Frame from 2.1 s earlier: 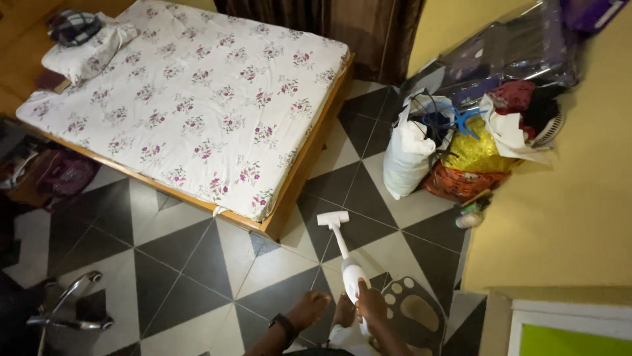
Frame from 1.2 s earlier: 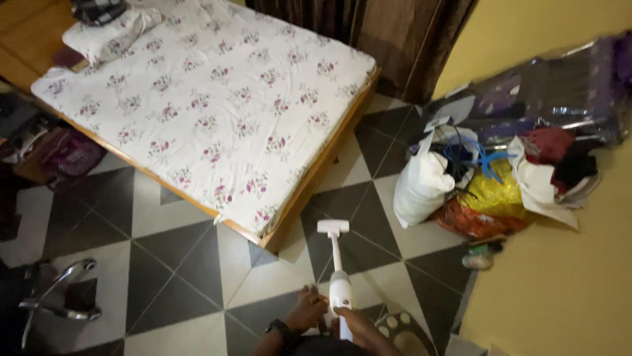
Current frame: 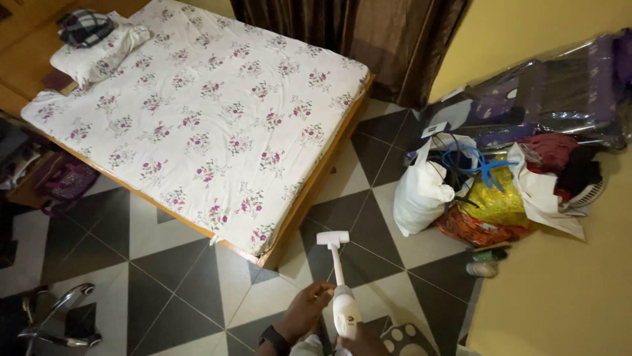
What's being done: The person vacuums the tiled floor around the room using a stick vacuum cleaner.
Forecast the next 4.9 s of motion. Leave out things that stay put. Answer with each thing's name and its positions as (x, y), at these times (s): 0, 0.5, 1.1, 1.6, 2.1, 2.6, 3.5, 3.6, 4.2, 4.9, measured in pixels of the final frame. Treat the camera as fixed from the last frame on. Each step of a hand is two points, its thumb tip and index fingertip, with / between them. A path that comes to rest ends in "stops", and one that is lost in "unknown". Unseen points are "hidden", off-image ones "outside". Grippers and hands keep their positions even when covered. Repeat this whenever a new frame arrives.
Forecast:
white stick vacuum cleaner: (343, 294) (353, 296) (351, 294) (350, 293) (351, 297) (353, 292) (330, 237) (328, 233) (317, 219) (336, 162)
left hand: (331, 292)/(336, 290) (345, 296)/(345, 295) (356, 318)/(352, 314) (353, 329)/(354, 323) (352, 311)/(349, 310) (344, 324)/(351, 318) (314, 297)/(313, 297) (307, 291)/(307, 293) (287, 260)/(286, 259) (296, 216)/(293, 220)
right hand: (337, 324)/(349, 329) (353, 312)/(350, 332) (355, 305)/(350, 308) (349, 307)/(347, 312) (353, 316)/(353, 329) (346, 304)/(348, 316) (323, 265)/(327, 268) (321, 262)/(324, 264) (304, 243)/(307, 247) (325, 182)/(328, 185)

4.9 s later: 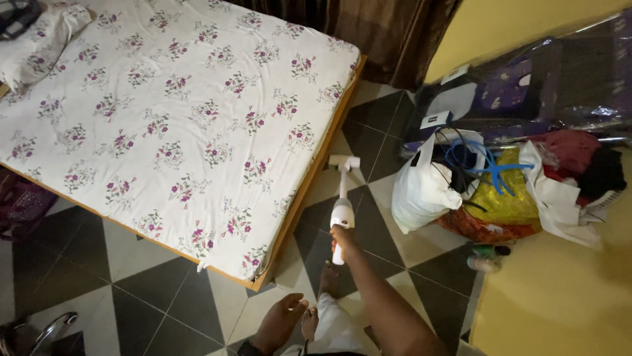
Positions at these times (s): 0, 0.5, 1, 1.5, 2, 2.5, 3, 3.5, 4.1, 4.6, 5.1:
white stick vacuum cleaner: (343, 206) (352, 213) (355, 207) (371, 177) (361, 202) (343, 236) (342, 237) (347, 239) stops
left hand: (304, 302)/(300, 299) (316, 268)/(312, 267) (327, 248)/(322, 247) (323, 242)/(322, 243) (320, 239)/(317, 237) (317, 239)/(314, 237) (313, 209)/(312, 203) (342, 196)/(337, 149) (341, 181)/(339, 135) (335, 186)/(338, 144) (313, 198)/(331, 168)
right hand: (331, 230)/(334, 232) (338, 246)/(340, 250) (339, 232)/(337, 238) (370, 194)/(360, 202) (363, 210)/(350, 226) (342, 253)/(335, 265) (347, 262)/(357, 268) (353, 205)/(381, 169) (357, 186)/(385, 150) (351, 196)/(374, 157) (355, 195)/(377, 161)

